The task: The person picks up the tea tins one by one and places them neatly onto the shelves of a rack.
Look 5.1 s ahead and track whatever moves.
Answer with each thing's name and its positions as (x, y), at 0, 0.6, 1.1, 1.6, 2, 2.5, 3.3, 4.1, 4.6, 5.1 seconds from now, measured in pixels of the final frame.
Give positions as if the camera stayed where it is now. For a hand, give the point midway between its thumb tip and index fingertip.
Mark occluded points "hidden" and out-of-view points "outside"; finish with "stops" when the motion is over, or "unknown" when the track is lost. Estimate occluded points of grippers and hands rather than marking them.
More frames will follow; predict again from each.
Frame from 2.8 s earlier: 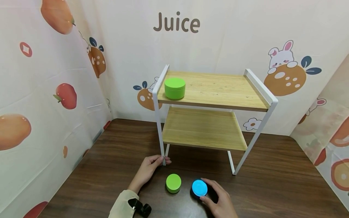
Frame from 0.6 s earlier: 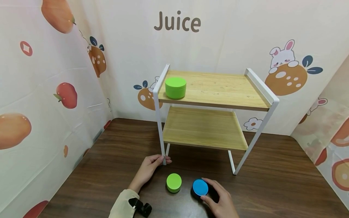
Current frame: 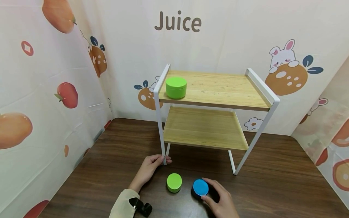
blue round tea tin: (200, 188) (201, 188) (200, 188) (200, 188) (200, 188) (200, 188) (200, 188) (202, 186) (202, 183) (203, 177)

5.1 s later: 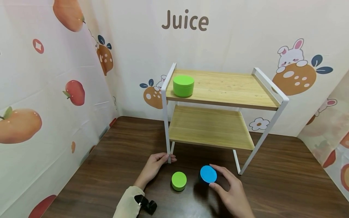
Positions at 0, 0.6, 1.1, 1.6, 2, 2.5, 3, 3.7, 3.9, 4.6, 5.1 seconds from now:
blue round tea tin: (208, 176) (208, 165) (211, 148) (220, 126) (225, 111) (230, 88) (228, 82) (222, 89) stops
right hand: (210, 175) (210, 164) (214, 147) (224, 125) (230, 108) (236, 84) (232, 76) (226, 83) (226, 84) (231, 85) (241, 112)

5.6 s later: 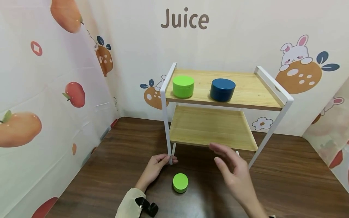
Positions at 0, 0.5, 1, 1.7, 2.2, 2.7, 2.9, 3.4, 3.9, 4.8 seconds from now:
green round tea tin: (181, 183) (181, 183) (181, 183) (180, 182) (180, 182) (182, 184) (182, 185) (189, 186) (193, 186) (206, 185)
right hand: (213, 152) (194, 174) (188, 180) (181, 181) (180, 181) (181, 183) (182, 184) (189, 185) (193, 185) (206, 186)

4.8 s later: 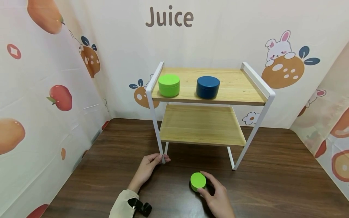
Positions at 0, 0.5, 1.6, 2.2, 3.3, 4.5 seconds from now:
green round tea tin: (198, 182) (200, 182) (209, 181) stops
right hand: (198, 182) (200, 181) (208, 180) stops

